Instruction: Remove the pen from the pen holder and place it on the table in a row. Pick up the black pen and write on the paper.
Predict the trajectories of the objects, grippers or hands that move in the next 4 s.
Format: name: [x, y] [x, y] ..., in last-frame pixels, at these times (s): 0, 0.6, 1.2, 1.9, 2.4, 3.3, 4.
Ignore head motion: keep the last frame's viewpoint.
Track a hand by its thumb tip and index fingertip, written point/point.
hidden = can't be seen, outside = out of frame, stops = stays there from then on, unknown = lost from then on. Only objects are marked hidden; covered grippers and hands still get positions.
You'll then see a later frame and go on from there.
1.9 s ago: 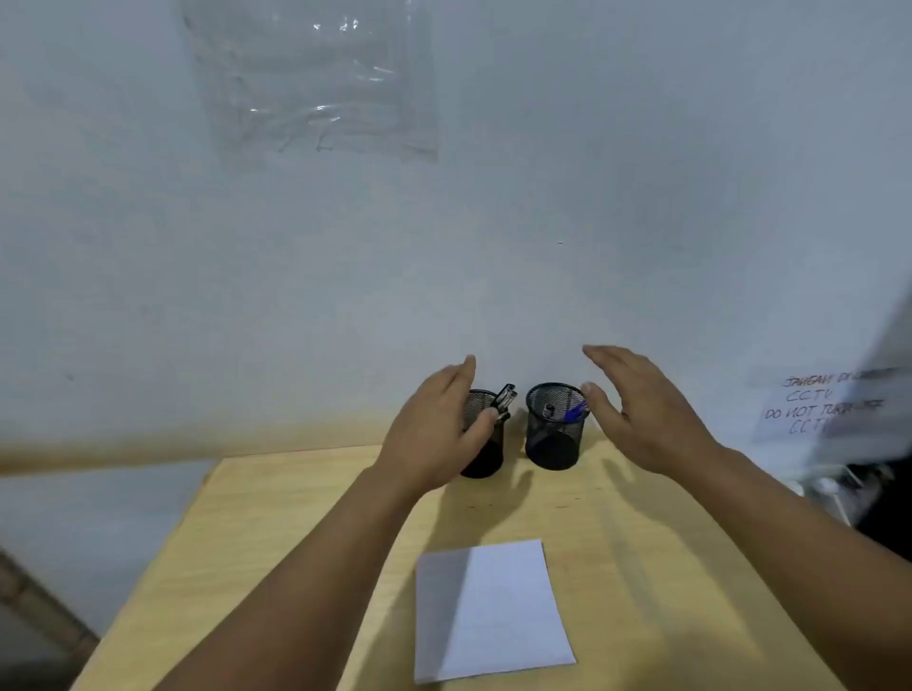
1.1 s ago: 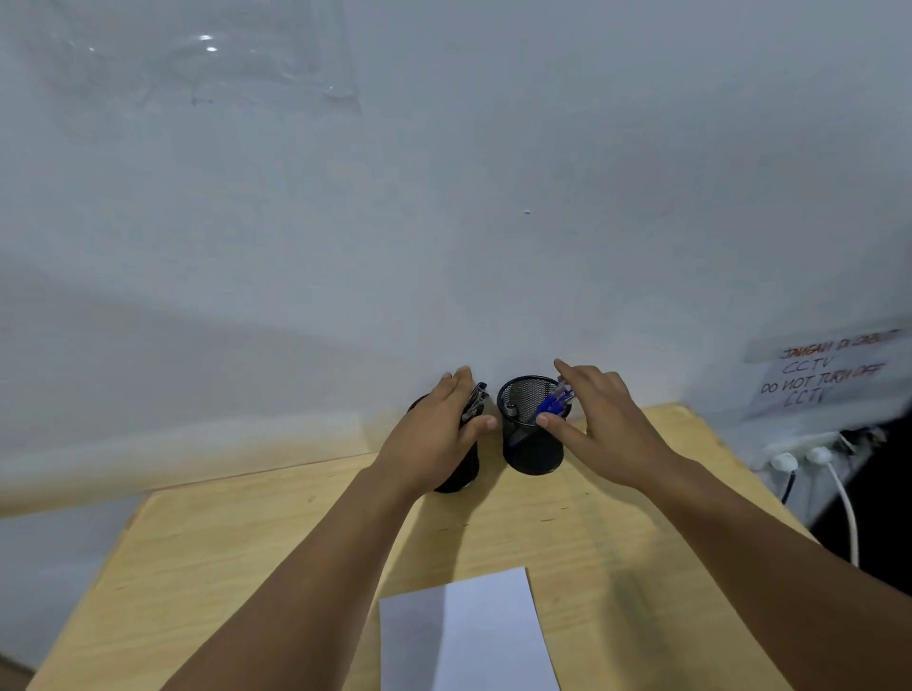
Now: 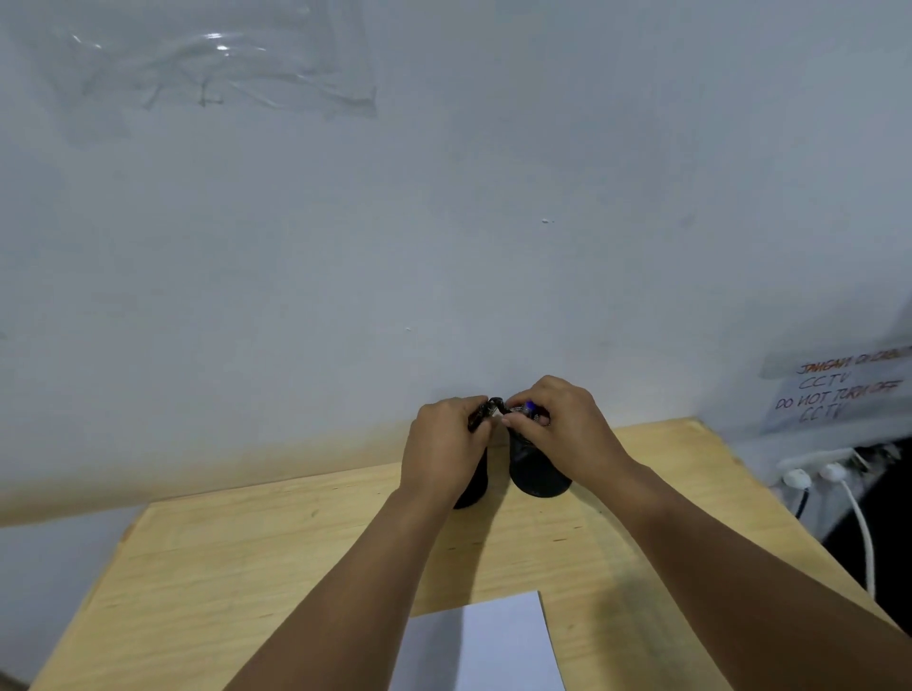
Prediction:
bunch of black pens: [480, 417] [473, 393] [338, 475] outside outside stops
black pen: hidden [543, 395] [414, 443] [256, 690] outside outside [437, 679]
blue pen: hidden hidden hidden [368, 655] [396, 671] stops
clear pen cap with black clip: hidden hidden hidden hidden [308, 605] [314, 596] [410, 616]
left hand: [491, 413]/[495, 410] [490, 385]/[491, 365] [371, 434]/[379, 417] [258, 616]/[243, 597] [196, 679]/[189, 643] outside [393, 640]/[402, 624]
right hand: [505, 414]/[507, 397] [529, 377]/[529, 363] [407, 414]/[407, 406] [266, 597]/[291, 616] [302, 604]/[295, 596] [288, 671]/[294, 684] [430, 654]/[426, 665]

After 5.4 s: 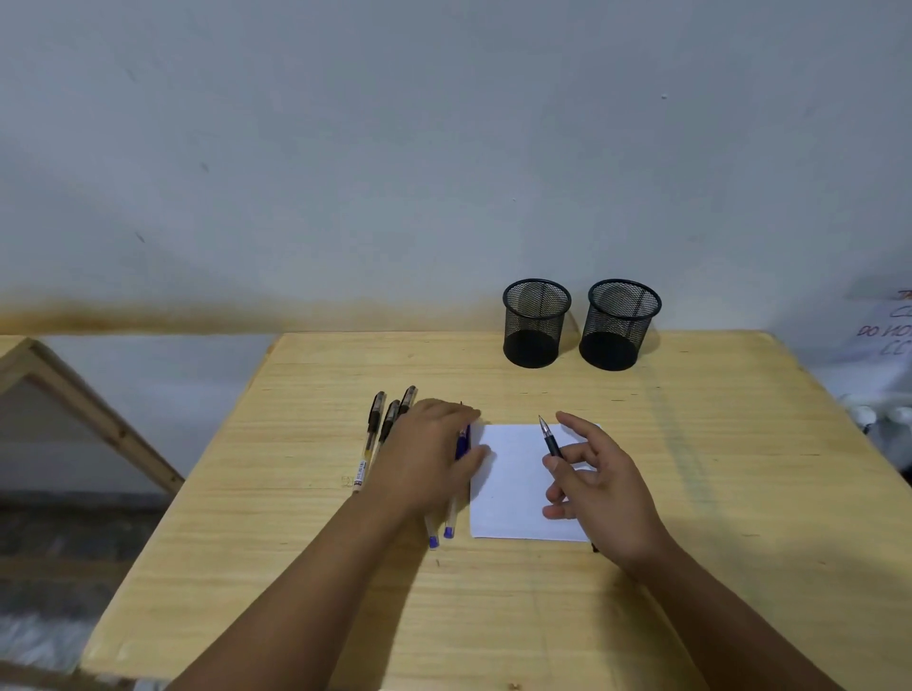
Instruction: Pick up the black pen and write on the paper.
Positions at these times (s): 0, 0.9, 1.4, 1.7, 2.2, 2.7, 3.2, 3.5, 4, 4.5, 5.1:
black pen: [567, 480] [520, 421] [552, 407] [547, 390] [536, 407] [532, 408] [536, 409] [537, 408] [542, 407] stops
left hand: [483, 443]/[474, 420] [497, 484]/[470, 411] stops
right hand: [550, 456]/[554, 412] [534, 425]/[526, 392] [516, 416]/[509, 410] [510, 403]/[512, 401] [497, 420]/[497, 417] [491, 419]/[493, 418] [491, 424]/[496, 422] [493, 421]/[498, 420] stops

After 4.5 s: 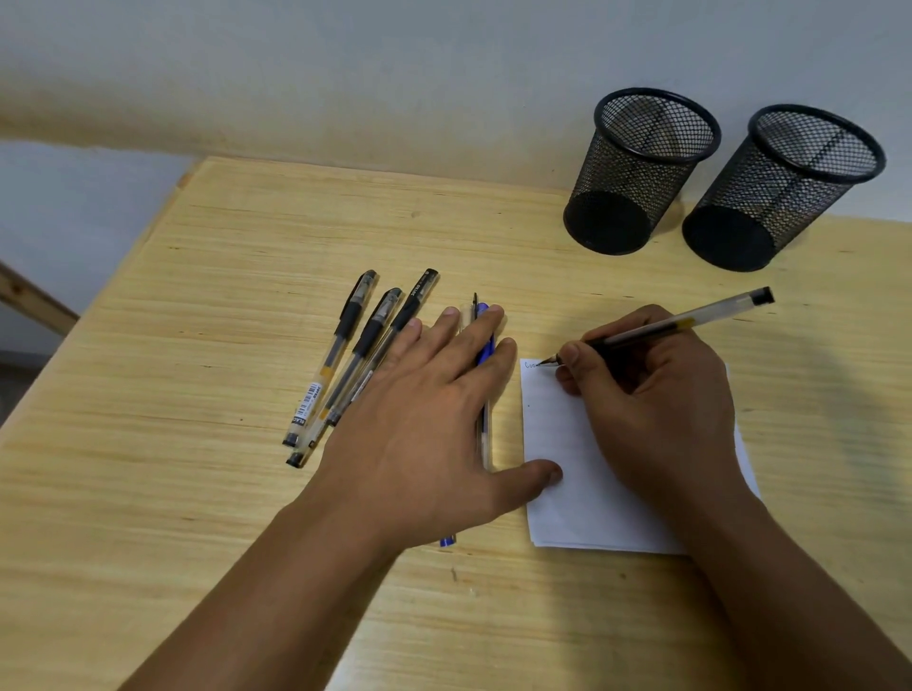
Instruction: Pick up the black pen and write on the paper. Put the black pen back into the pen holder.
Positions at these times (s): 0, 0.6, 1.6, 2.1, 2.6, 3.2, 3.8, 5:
black pen: [656, 329] [655, 328] [689, 304] [777, 335] outside outside outside [694, 134]
clear pen cap with black clip: [475, 308] [475, 308] [476, 312] [477, 315] [540, 349] [639, 443] [754, 451] hidden
left hand: [564, 459]/[518, 322] [560, 462]/[517, 324] [547, 412]/[511, 288] [456, 324]/[451, 351] [516, 366]/[537, 365] [638, 473]/[659, 447] [728, 476]/[809, 478] [652, 220]/[615, 156]
right hand: [566, 342]/[572, 342] [563, 346]/[570, 345] [605, 307]/[604, 298] [667, 329]/[671, 325] [762, 381]/[771, 363] [755, 470]/[774, 451] [907, 493]/[834, 423] [677, 127]/[686, 132]

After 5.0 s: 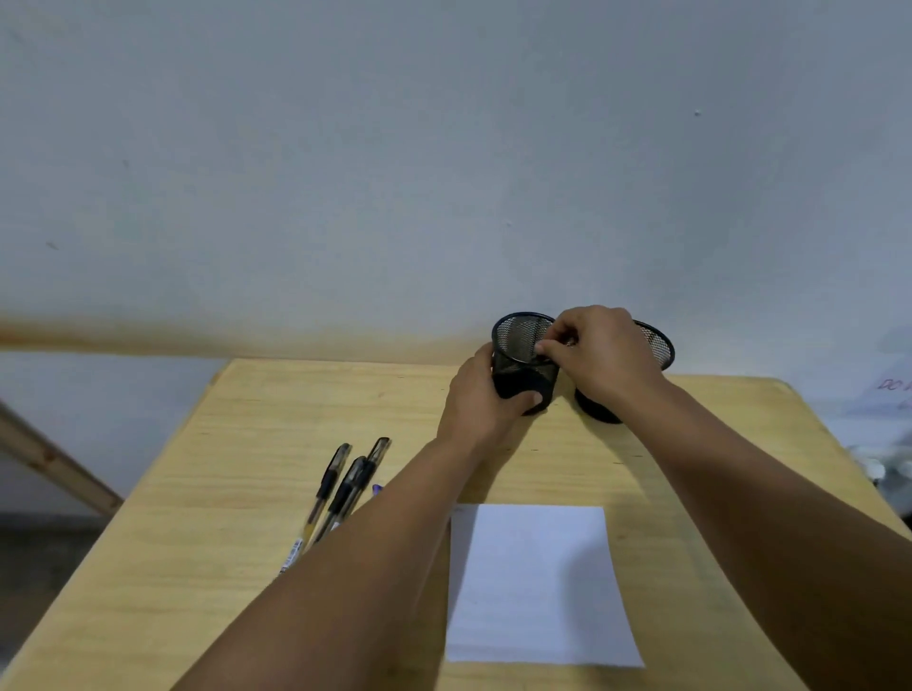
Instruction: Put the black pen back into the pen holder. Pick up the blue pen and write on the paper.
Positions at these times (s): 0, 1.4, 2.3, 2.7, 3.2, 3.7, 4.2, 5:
blue pen: hidden [397, 547] [497, 540] [499, 535] [497, 531] [511, 566] [547, 600] [573, 573]
clear pen cap with blue clip: hidden [402, 468] [476, 492] [484, 498] [479, 488] [460, 465] [425, 478] [407, 485]
left hand: [538, 397]/[512, 353] [410, 448]/[400, 442] [478, 508]/[463, 499] [477, 500]/[469, 503] [460, 489]/[463, 482] [444, 470]/[447, 460] [426, 474]/[429, 469] [482, 607]/[448, 497]
right hand: [538, 344]/[546, 345] [396, 576]/[394, 560] [491, 508]/[485, 528] [488, 504]/[494, 531] [487, 506]/[486, 513] [491, 511]/[499, 540] [532, 540]/[522, 506] [527, 542]/[536, 496]

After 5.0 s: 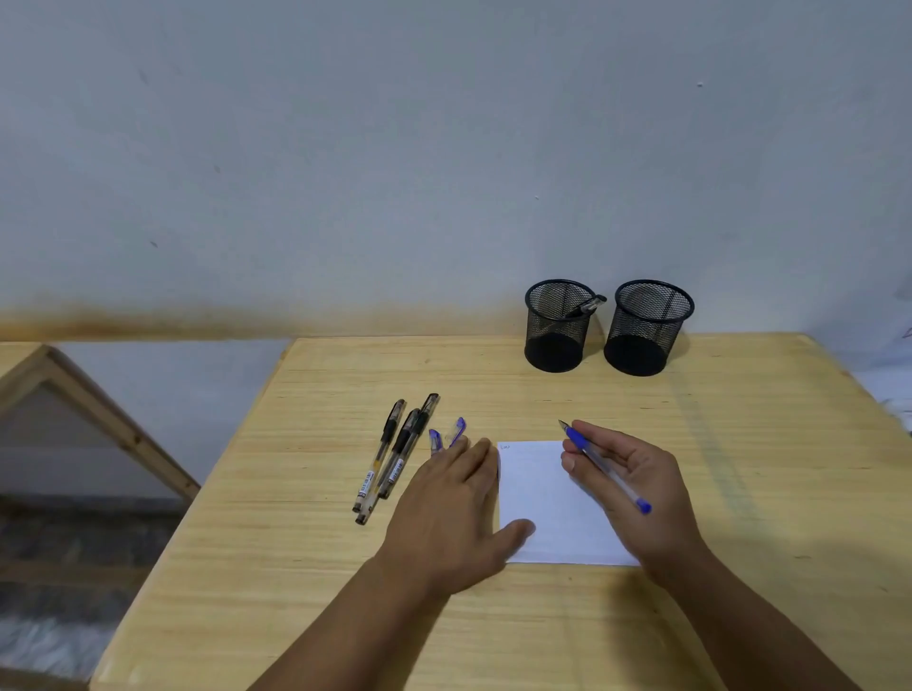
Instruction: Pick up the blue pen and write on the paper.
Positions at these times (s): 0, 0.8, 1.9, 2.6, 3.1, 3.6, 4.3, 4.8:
blue pen: [606, 467] [585, 418] [571, 421] [574, 422] [576, 422] [578, 420] [594, 417] [608, 408]
left hand: [529, 516]/[494, 434] [529, 513]/[496, 428] [529, 516]/[496, 433] [529, 516]/[496, 436] [527, 516]/[496, 434] [529, 515]/[496, 432] [530, 517]/[497, 432] [519, 509]/[493, 462]
right hand: [565, 461]/[572, 426] [538, 422]/[536, 416] [521, 432]/[528, 434] [525, 435]/[532, 435] [525, 435]/[533, 436] [527, 432]/[535, 434] [540, 426]/[549, 427] [565, 410]/[560, 412]

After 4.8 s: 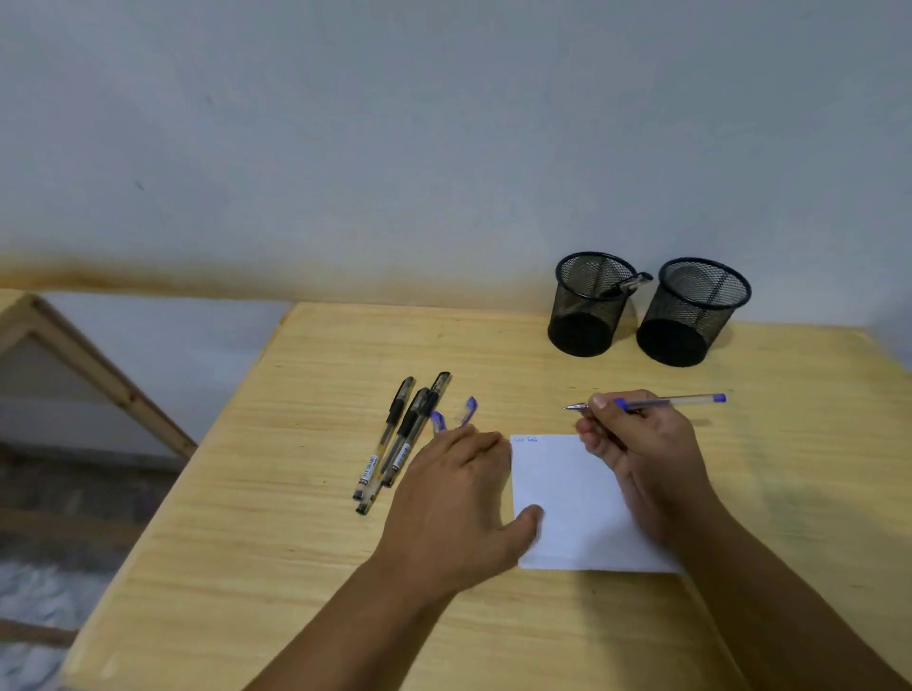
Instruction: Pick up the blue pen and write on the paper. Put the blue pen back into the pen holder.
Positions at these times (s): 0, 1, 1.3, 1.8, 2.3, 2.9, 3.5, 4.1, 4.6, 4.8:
blue pen: [647, 403] [688, 466] [681, 474] [704, 485] [727, 478] [715, 476] [732, 477] [738, 374] [689, 287] [643, 282]
clear pen cap with blue clip: [467, 413] [476, 402] [474, 406] [493, 407] [574, 422] [603, 450] [637, 454] [671, 407] hidden hidden
left hand: [539, 512]/[511, 455] [463, 401]/[471, 407] [454, 400]/[459, 419] [490, 401]/[507, 389] [562, 409]/[548, 408] [582, 446]/[580, 438] [613, 446]/[611, 443] [647, 420]/[641, 423] [616, 340]/[561, 300] [624, 329]/[593, 289]
right hand: [596, 402]/[590, 403] [623, 462]/[621, 469] [618, 468]/[616, 475] [636, 480]/[633, 484] [637, 473]/[650, 459] [655, 471]/[662, 461] [675, 469]/[668, 457] [698, 392]/[710, 393] [711, 287]/[693, 291] [659, 269]/[650, 276]

